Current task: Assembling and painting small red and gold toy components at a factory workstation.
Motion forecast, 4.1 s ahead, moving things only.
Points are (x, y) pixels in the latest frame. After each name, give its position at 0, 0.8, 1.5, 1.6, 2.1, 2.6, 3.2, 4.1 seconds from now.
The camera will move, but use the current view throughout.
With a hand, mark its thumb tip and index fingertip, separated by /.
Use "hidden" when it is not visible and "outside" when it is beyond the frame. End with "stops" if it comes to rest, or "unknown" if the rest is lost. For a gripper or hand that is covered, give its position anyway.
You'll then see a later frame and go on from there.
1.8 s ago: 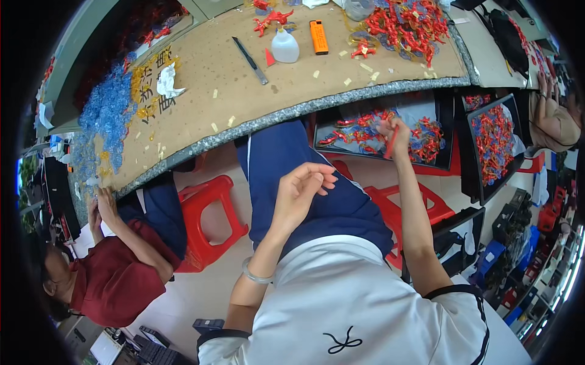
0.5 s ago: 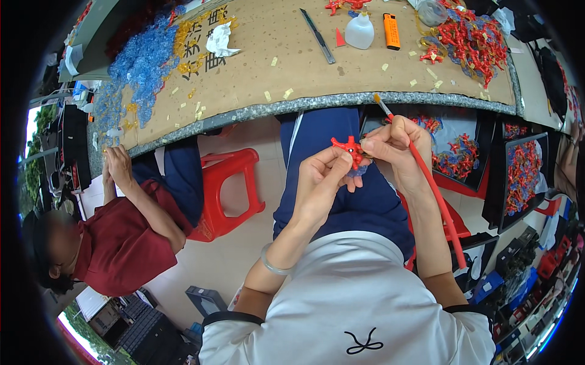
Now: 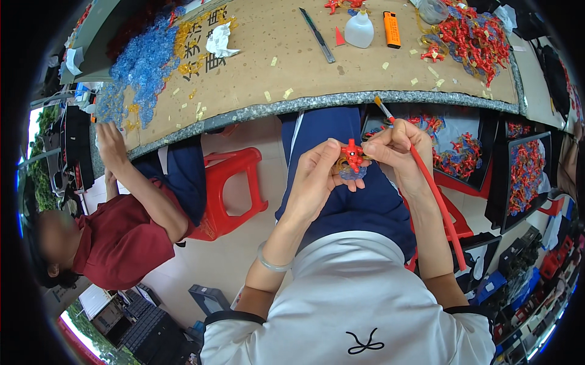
red-handled paintbrush: (426, 172) (425, 172) (421, 177) (421, 174) (444, 169) (432, 174) (414, 163) (439, 149)
red toy figure with gold rings and blue base: (352, 159) (350, 157) (349, 155) (350, 148) (336, 144) (336, 145) (357, 164) (345, 144)
left hand: (330, 137)/(358, 155) (324, 139)/(357, 152) (328, 141)/(357, 149) (337, 144)/(356, 140) (340, 156)/(333, 132) (341, 157)/(327, 127) (353, 175)/(340, 135) (354, 167)/(328, 120)
right hand: (369, 145)/(403, 149) (366, 138)/(399, 141) (361, 137)/(396, 142) (366, 134)/(396, 138) (453, 182)/(399, 146) (397, 157)/(390, 139) (360, 150)/(361, 138) (420, 140)/(397, 114)

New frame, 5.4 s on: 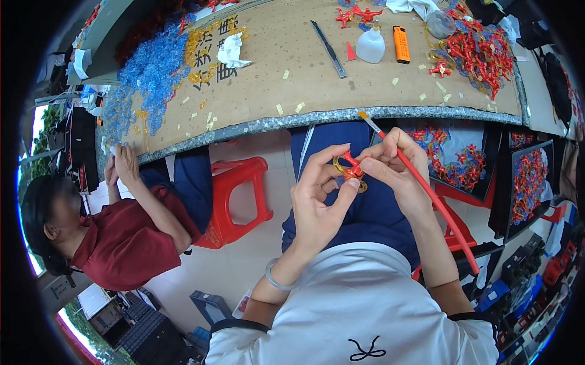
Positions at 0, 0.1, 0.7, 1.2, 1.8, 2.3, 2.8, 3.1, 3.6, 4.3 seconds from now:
red-handled paintbrush: (426, 186) (425, 187) (426, 178) (418, 177) (423, 171) (413, 187) (414, 170) (419, 170) (416, 182) (413, 176)
red toy figure with gold rings and blue base: (352, 172) (350, 171) (351, 170) (346, 168) (347, 171) (343, 170) (341, 169) (339, 168) (331, 167) (330, 168)
left hand: (355, 181)/(341, 145) (351, 180)/(338, 146) (352, 182)/(336, 149) (350, 181)/(326, 150) (344, 181)/(328, 152) (347, 176)/(335, 152) (346, 175)/(326, 150) (337, 169)/(331, 143) (325, 169)/(322, 141) (329, 175)/(322, 154)
right hand: (367, 158)/(393, 156) (364, 159)/(390, 157) (363, 153)/(393, 152) (360, 155)/(394, 154) (354, 154)/(388, 149) (353, 156)/(385, 154) (350, 152)/(383, 147) (343, 147)/(379, 143) (338, 150)/(373, 146) (339, 151)/(371, 150)

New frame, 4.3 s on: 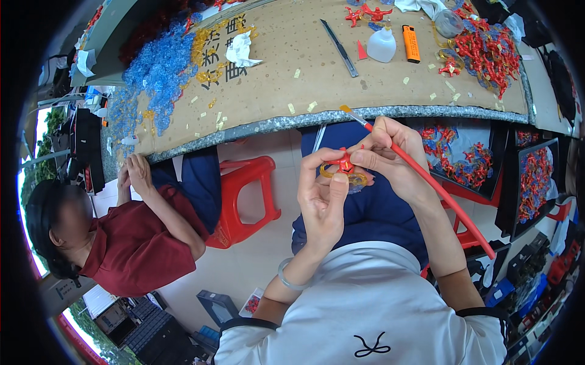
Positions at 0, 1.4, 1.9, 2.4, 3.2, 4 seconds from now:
red-handled paintbrush: (426, 175) (313, 46) stops
white glue squeeze bottle: (381, 46) (386, 46) (424, 163) (413, 182) (409, 183) (405, 182)
red toy figure with gold rings and blue base: (346, 167) (319, 143) (345, 145) (350, 154) hidden (341, 152)
left hand: (345, 174)/(337, 153) (331, 151)/(317, 132) (356, 154)/(346, 131) (357, 163)/(349, 139) unknown
right hand: (354, 151)/(385, 149) (371, 52)/(387, 40) (406, 175)/(430, 137) (397, 190)/(415, 159) (399, 187)/(410, 161) (397, 190)/(408, 158)

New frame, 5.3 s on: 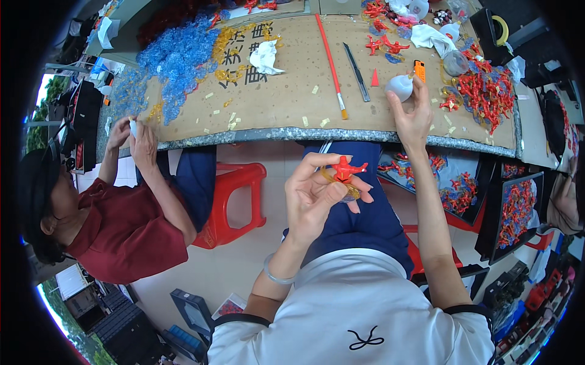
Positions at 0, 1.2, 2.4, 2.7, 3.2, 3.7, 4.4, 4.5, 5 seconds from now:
red toy figure with gold rings and blue base: (343, 174) (335, 165) (339, 175) (340, 175) (342, 164) stops
left hand: (344, 181)/(343, 156) (342, 171)/(335, 150) (327, 178)/(340, 153) (330, 180)/(341, 153) (344, 169)/(337, 146) (347, 168)/(337, 145) (345, 169)/(336, 147) (344, 168)/(337, 146) (340, 165)/(336, 145)
right hand: (391, 91)/(410, 75) (407, 99)/(424, 79) (411, 102)/(429, 81) stops

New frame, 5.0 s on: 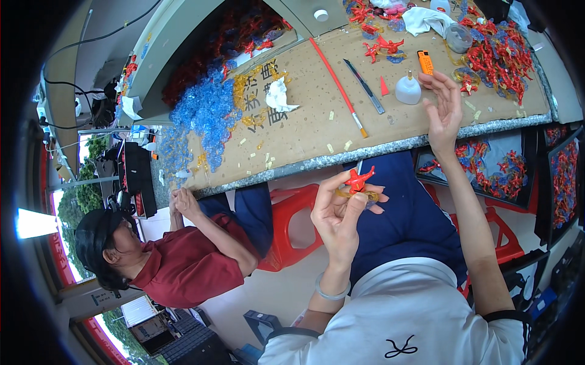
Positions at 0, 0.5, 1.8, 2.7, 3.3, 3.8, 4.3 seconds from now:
red toy figure with gold rings and blue base: (358, 185) (356, 186) (324, 185) (339, 197) (346, 195) (348, 193) (363, 200)
left hand: (359, 189)/(354, 171) (357, 190)/(353, 170) (325, 190)/(318, 172) (335, 200)/(340, 182) (343, 197)/(348, 180) (355, 198)/(338, 180) (333, 201)/(354, 179)

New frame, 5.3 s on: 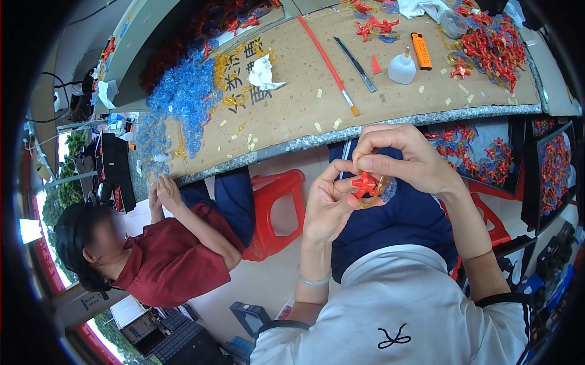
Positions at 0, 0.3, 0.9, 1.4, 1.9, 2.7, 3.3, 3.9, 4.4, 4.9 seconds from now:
red toy figure with gold rings and blue base: (370, 186) (374, 190) (354, 153) (335, 160) (337, 196) hidden hidden hidden hidden hidden
red toy figure with gold rings and blue base: hidden hidden hidden hidden hidden hidden hidden (435, 184) (379, 177) (380, 181)
left hand: (357, 195)/(358, 168) (364, 190)/(355, 166) (354, 178)/(324, 145) (337, 177)/(321, 150) (320, 197)/(303, 168) (335, 188)/(325, 160) (393, 194)/(395, 172) (428, 192)/(435, 158) (386, 184)/(368, 154) (381, 186)/(371, 161)
right hand: (364, 165)/(364, 168) (365, 161)/(367, 171) (377, 140)/(366, 141) (360, 168)/(354, 169) (349, 191)/(355, 198) (440, 172)/(437, 173) (455, 133)/(459, 133) (443, 183)/(436, 185) (400, 172)/(396, 165) (395, 169)/(392, 167)

